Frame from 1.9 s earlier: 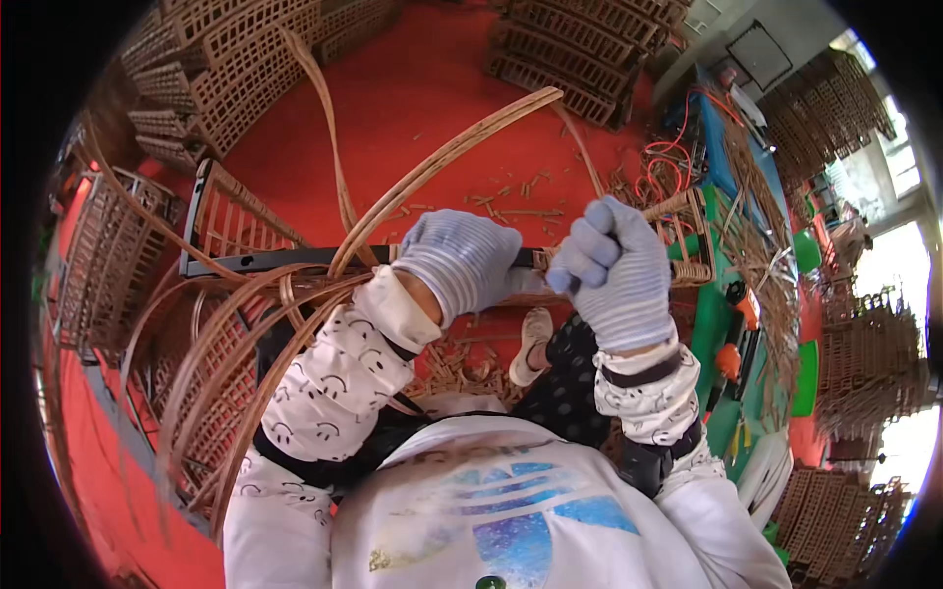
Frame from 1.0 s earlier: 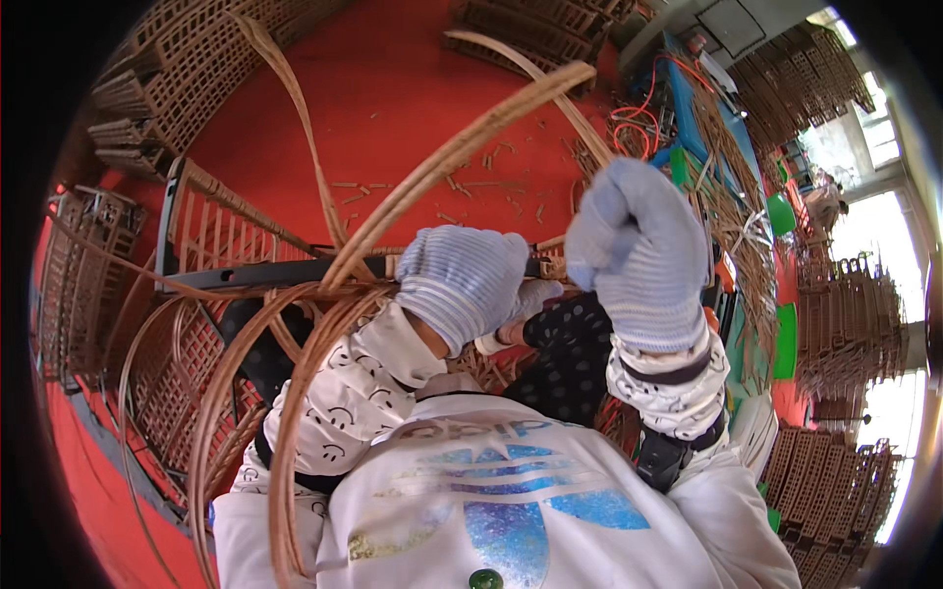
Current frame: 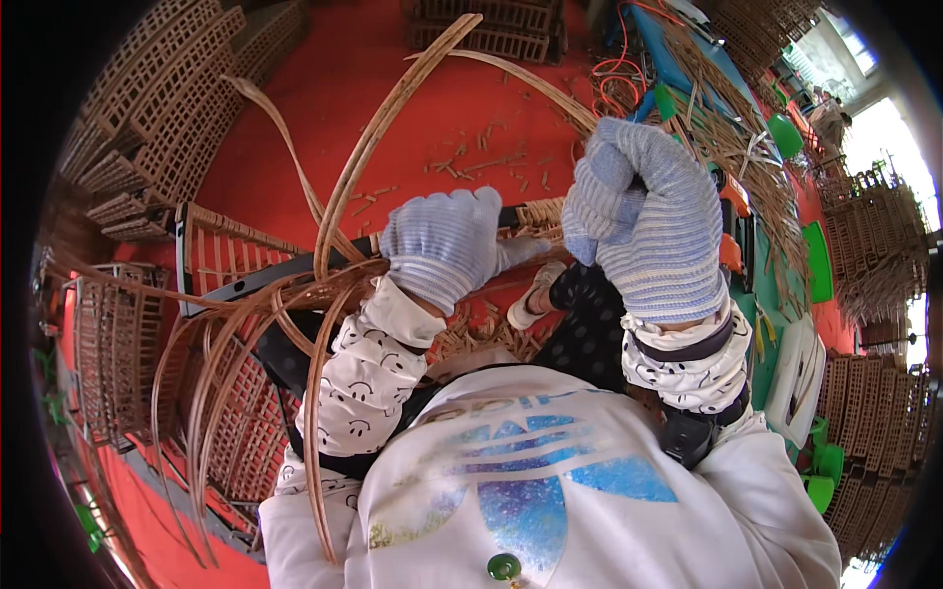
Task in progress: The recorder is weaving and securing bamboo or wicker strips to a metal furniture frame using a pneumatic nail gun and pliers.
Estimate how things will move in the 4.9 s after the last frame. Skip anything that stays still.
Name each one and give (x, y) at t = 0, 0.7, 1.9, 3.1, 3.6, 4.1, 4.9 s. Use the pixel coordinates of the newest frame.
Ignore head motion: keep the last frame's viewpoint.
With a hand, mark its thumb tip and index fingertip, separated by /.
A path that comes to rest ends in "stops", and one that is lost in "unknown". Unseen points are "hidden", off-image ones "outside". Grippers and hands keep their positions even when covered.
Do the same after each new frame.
wicker-woven black metal frame: (449, 247) (462, 238) (437, 212) (452, 216) (451, 215) (433, 219) (447, 211)
tan wicker strip: (553, 93) (459, 101) hidden (486, 141) (474, 140) (425, 168) (473, 166)
left hand: (536, 249)/(471, 224) (515, 240)/(506, 182) (468, 223)/(473, 183) (500, 77)/(476, 105) (469, 76)/(435, 86) (483, 205)/(477, 187) (459, 154)/(444, 151)
right hand: (614, 122)/(613, 180) (455, 105)/(459, 119) (499, 179)/(494, 154) (502, 195)/(495, 140) (490, 191)/(486, 164) (490, 196)/(484, 169) (485, 196)/(485, 151)

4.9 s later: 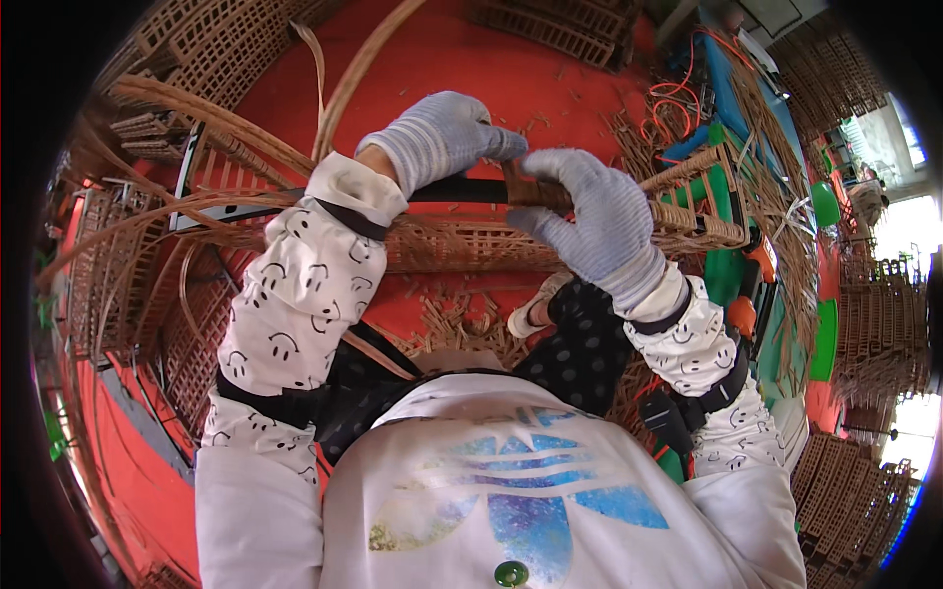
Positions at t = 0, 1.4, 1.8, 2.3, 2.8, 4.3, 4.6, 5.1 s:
wicker-woven black metal frame: (471, 224) (474, 236) (480, 221) (516, 224) (521, 221) (420, 237) stops
orange pneumatic nail gun: (754, 287) (754, 287) (754, 287) (754, 287) (750, 285) (704, 258) (698, 259) (657, 226)
tan wicker strip: (511, 174) (496, 200) (458, 200) (478, 123) (481, 133) (506, 143) (515, 143) (517, 137)
left hand: (499, 158)/(484, 149) (485, 183)/(478, 220) (485, 214)/(488, 166) (489, 184)/(479, 189) (490, 188)/(459, 207) (519, 207)/(488, 213) (522, 207)/(485, 212) (522, 192)/(489, 205)
right hand: (518, 218)/(530, 167) (474, 222)/(513, 191) (474, 218)/(511, 185) (490, 219)/(514, 188) (731, 277)/(765, 281) (686, 341)/(669, 300) (675, 350)/(654, 282) (665, 324)/(610, 226)

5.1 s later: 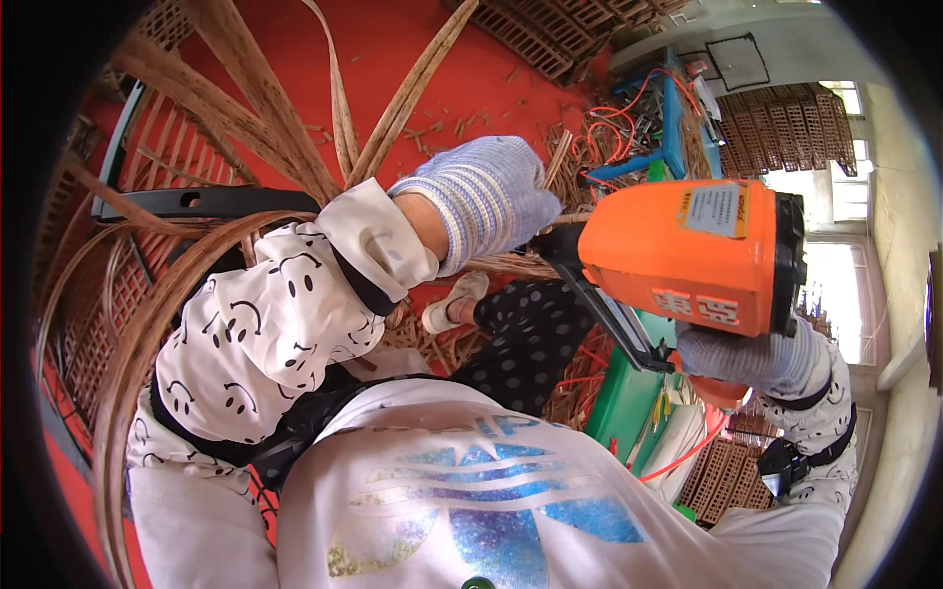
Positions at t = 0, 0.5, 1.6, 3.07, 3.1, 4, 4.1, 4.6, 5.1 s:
wicker-woven black metal frame: (442, 239) (500, 250) (560, 262) (504, 237) (504, 237) (532, 224) (533, 227) (475, 202) (426, 223)
orange pneumatic nail gun: (685, 280) (740, 325) (680, 315) stops
yellow-handled pliers: hidden hidden (651, 401) (574, 225) (596, 220) hidden hidden hidden hidden
tan wicker strip: (558, 159) (545, 168) (497, 223) (534, 144) (538, 144) hidden hidden hidden hidden
tan wicker strip: hidden hidden hidden hidden hidden (569, 13) (594, 39) (608, 115) (628, 121)
left hand: (550, 212)/(506, 215) (531, 233)/(519, 208) (510, 220)/(533, 194) (552, 133)/(547, 150) (554, 131)/(549, 147) (567, 164)/(568, 163) (583, 166)/(581, 165) (524, 183)/(502, 130) (520, 239)/(495, 187)
right hand: (687, 354)/(671, 279) (742, 336)/(732, 331) (641, 407)/(657, 403) (589, 247)/(601, 217) (595, 244)/(610, 219) (644, 244)/(674, 209) (580, 216)/(620, 153) (647, 118)/(609, 124) (668, 166)/(660, 242)

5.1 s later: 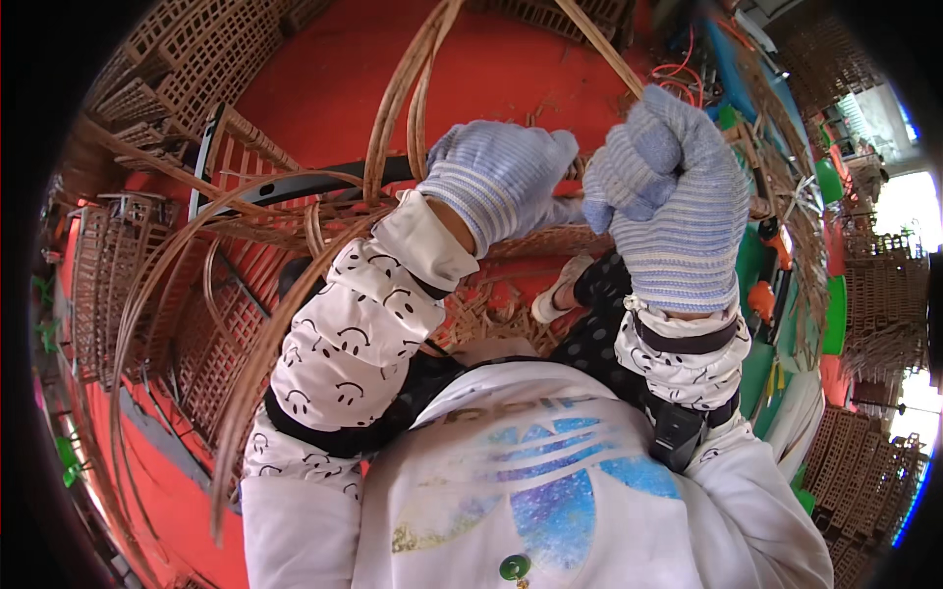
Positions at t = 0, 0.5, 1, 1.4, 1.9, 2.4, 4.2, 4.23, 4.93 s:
wicker-woven black metal frame: (479, 214) (487, 222) (494, 224) (503, 214) (495, 223) (481, 219) (519, 229) (516, 230) (499, 228)
tan wicker strip: (616, 62) (627, 58) (530, 11) (505, 79) (547, 147) (536, 195) (516, 177) stops
left hand: (570, 209)/(534, 165) (579, 233)/(522, 184) (575, 219)/(544, 158) (532, 213)/(556, 170) (518, 124)/(538, 123) (547, 356)/(576, 337) (528, 69)/(542, 98) (526, 64)/(547, 95) (565, 246)/(559, 250)
right hand: (656, 89)/(676, 171) (699, 116)/(695, 194) (562, 30)/(568, 60) (528, 111)/(548, 116) (568, 201)/(569, 174) (579, 271)/(569, 240) (551, 226)/(551, 197) stops

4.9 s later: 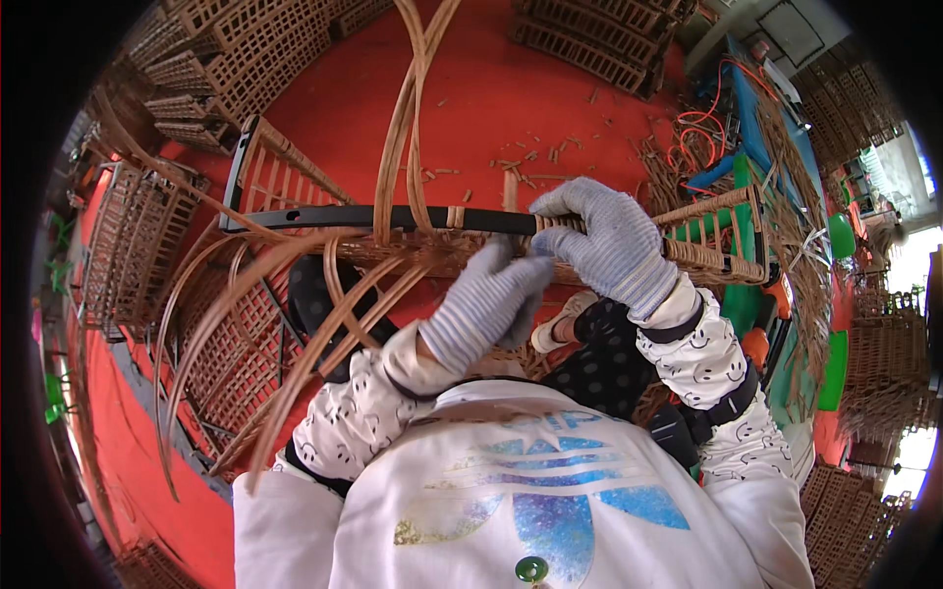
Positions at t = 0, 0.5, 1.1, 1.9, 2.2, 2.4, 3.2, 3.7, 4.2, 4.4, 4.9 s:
wicker-woven black metal frame: (494, 243) (513, 247) (492, 245) (507, 245) (513, 245) (512, 244) (584, 242) (581, 236) (477, 246) (460, 246) (459, 246)
orange pneumatic nail gun: (766, 321) (766, 321) (766, 321) (766, 321) (766, 321) (766, 321) (766, 321) (764, 320) (833, 283) (754, 256) (643, 244)
tan wicker strip: (510, 194) (518, 212) (493, 191) (495, 253) (497, 262) (494, 253) (494, 211) (494, 185) (521, 179) (523, 175) (533, 170)
left hand: (549, 264)/(546, 269) (534, 182)/(494, 176) (500, 286)/(480, 240) (511, 207)/(502, 198) (483, 311)/(526, 216) (503, 256)/(511, 212) (492, 218)/(480, 220) (504, 217)/(493, 221) (532, 218)/(503, 219) (540, 210)/(507, 213) (544, 206)/(516, 209)
right hand: (534, 242)/(541, 214) (532, 255)/(546, 212) (521, 238)/(525, 218) (501, 245)/(529, 216) (500, 244)/(527, 211) (502, 244)/(532, 214) (754, 240)/(772, 236) (753, 303)/(779, 291) (838, 327)/(832, 275) (760, 347)/(758, 296) (681, 359)/(673, 294)

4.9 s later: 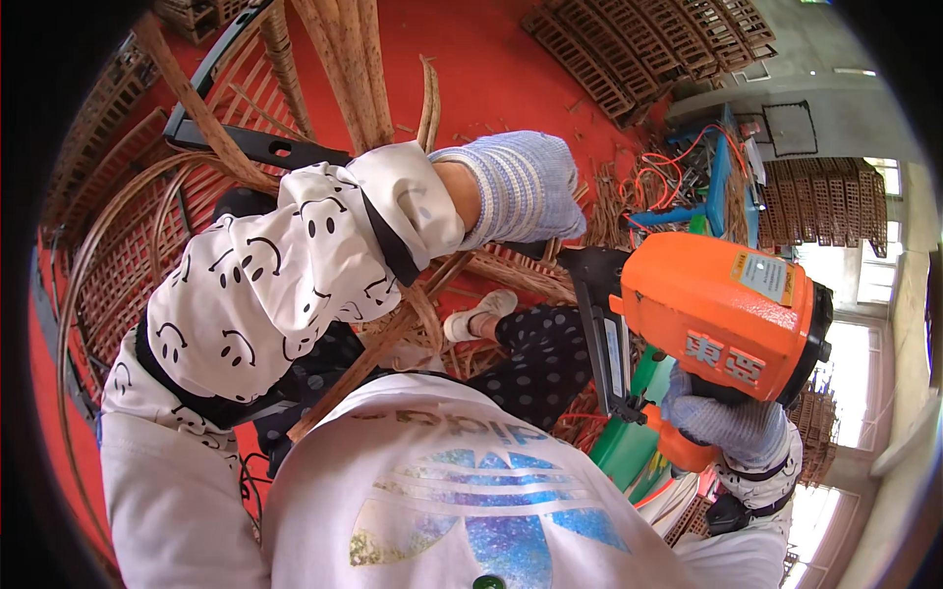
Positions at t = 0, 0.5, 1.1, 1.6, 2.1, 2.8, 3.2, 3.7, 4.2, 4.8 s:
wicker-woven black metal frame: (471, 243) (462, 247) (464, 241) (589, 273) (569, 284) (584, 286) (570, 269) (562, 260) (562, 260) (608, 253)
orange pneumatic nail gun: (704, 336) (691, 318) (719, 342) (716, 396) (706, 364) stops
yellow-handled pliers: (659, 454) (659, 454) (659, 454) (659, 454) (659, 454) (706, 343) (603, 274) (714, 279) hidden hidden
tan wicker strip: (578, 193) (585, 191) (575, 183) (528, 283) hidden hidden (555, 232) hidden hidden hidden
tan wicker strip: (536, 243) (536, 243) (536, 243) (536, 243) (536, 243) (536, 243) (536, 243) (536, 243) (536, 243) (506, 259)
left hand: (574, 232)/(536, 220) (578, 226)/(540, 222) (591, 209)/(538, 216) (499, 254)/(563, 238) (485, 229)/(540, 224) (554, 215)/(559, 212) (566, 215)/(565, 211) (526, 223)/(532, 183) (441, 226)/(434, 204) (574, 210)/(525, 205)
right hand: (673, 419)/(678, 363) (682, 397)/(680, 363) (700, 379)/(697, 362) (700, 387)/(704, 383) (674, 409)/(686, 411) (682, 358)/(707, 323) (595, 302)/(610, 236) (679, 281)/(697, 252) (664, 439)/(678, 441) (695, 360)/(717, 345)

